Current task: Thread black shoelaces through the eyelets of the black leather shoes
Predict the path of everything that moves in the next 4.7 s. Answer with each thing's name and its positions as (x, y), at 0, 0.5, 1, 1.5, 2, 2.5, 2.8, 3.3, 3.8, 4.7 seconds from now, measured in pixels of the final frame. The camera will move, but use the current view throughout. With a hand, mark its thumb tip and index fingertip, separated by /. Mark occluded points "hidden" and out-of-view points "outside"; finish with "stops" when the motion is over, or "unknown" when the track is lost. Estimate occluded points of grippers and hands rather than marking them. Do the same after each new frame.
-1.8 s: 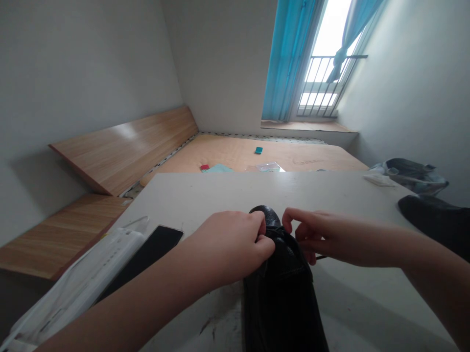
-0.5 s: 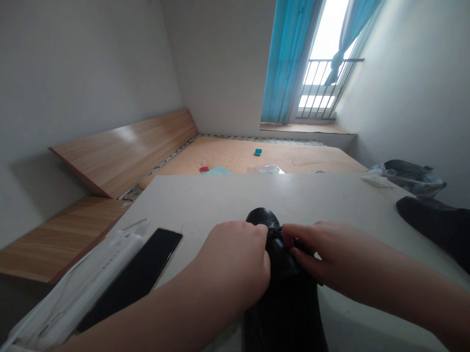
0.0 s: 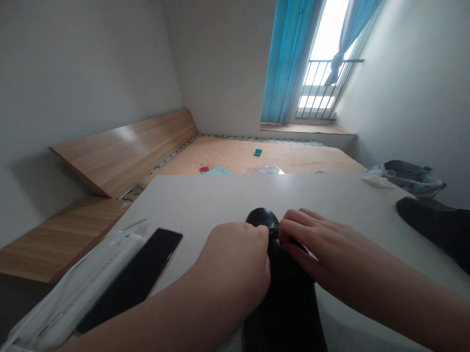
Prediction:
black shoelace: (276, 233) (300, 230) (299, 237) (287, 236) (275, 236) (302, 241) (302, 240) (284, 287) (291, 292) (302, 225)
left hand: (258, 246)/(262, 259) (295, 212)/(294, 225) (301, 211)/(309, 218) (308, 217)/(324, 227) (311, 225)/(321, 256) (292, 242)/(299, 209) (303, 280)/(295, 260) (287, 278)/(288, 241) (298, 283)/(285, 255) (307, 248)/(285, 258)
right hand: (290, 242)/(283, 252) (299, 207)/(295, 214) (298, 223)/(305, 188) (293, 237)/(278, 253) (290, 248)/(290, 275) (317, 231)/(299, 236) (299, 251)/(299, 275) (287, 316)/outside (323, 281)/(363, 345) (311, 184)/(316, 214)

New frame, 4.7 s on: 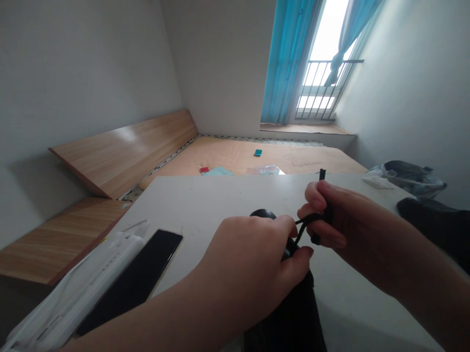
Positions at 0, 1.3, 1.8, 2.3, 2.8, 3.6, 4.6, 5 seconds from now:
black shoelace: (304, 224) (267, 232) (280, 231) (280, 235) stops
left hand: (309, 248)/(286, 257) (249, 144)/(248, 187) (268, 218)/(268, 240) (248, 247)/(249, 261) (244, 252)/(241, 264) (249, 245)/(247, 255) (249, 246)/(243, 258) (249, 250)/(243, 262)
right hand: (313, 182)/(318, 213) (282, 217)/(286, 232) (299, 222)/(287, 225) (304, 243)/(302, 253) (314, 254)/(313, 263) (317, 259)/(315, 271) (310, 261)/(308, 267) (310, 257)/(293, 249)

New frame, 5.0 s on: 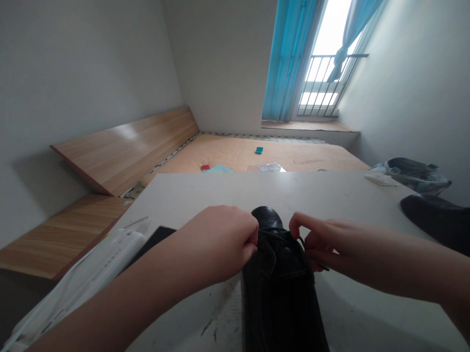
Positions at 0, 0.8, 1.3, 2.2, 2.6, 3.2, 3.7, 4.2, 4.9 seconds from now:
black shoelace: (279, 233) (277, 234) (277, 233) (281, 234) (279, 234) (272, 247) (267, 245) (270, 244) (300, 232)
left hand: (250, 246)/(244, 259) (252, 247)/(246, 258) (253, 246)/(247, 258) (252, 246)/(249, 261) (252, 245)/(248, 259) (257, 249)/(253, 260) (254, 249)/(252, 259) (258, 236)/(256, 251) (293, 197)/(295, 243)
right hand: (312, 254)/(295, 246) (310, 257)/(299, 262) (294, 248)/(294, 258) (293, 242)/(292, 252) (292, 218)/(294, 227) (279, 254)/(269, 257) (277, 253)/(270, 260) (276, 248)/(278, 254) (314, 186)/(307, 214)

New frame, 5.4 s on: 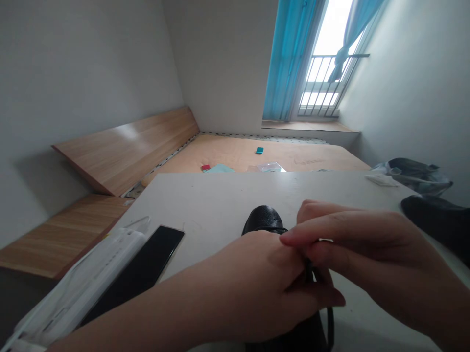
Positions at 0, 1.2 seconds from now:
black shoelace: (317, 279) (299, 221)
left hand: (340, 294)/(334, 296) (291, 219)/(306, 234)
right hand: (299, 245)/(281, 247) (283, 238)/(292, 257)

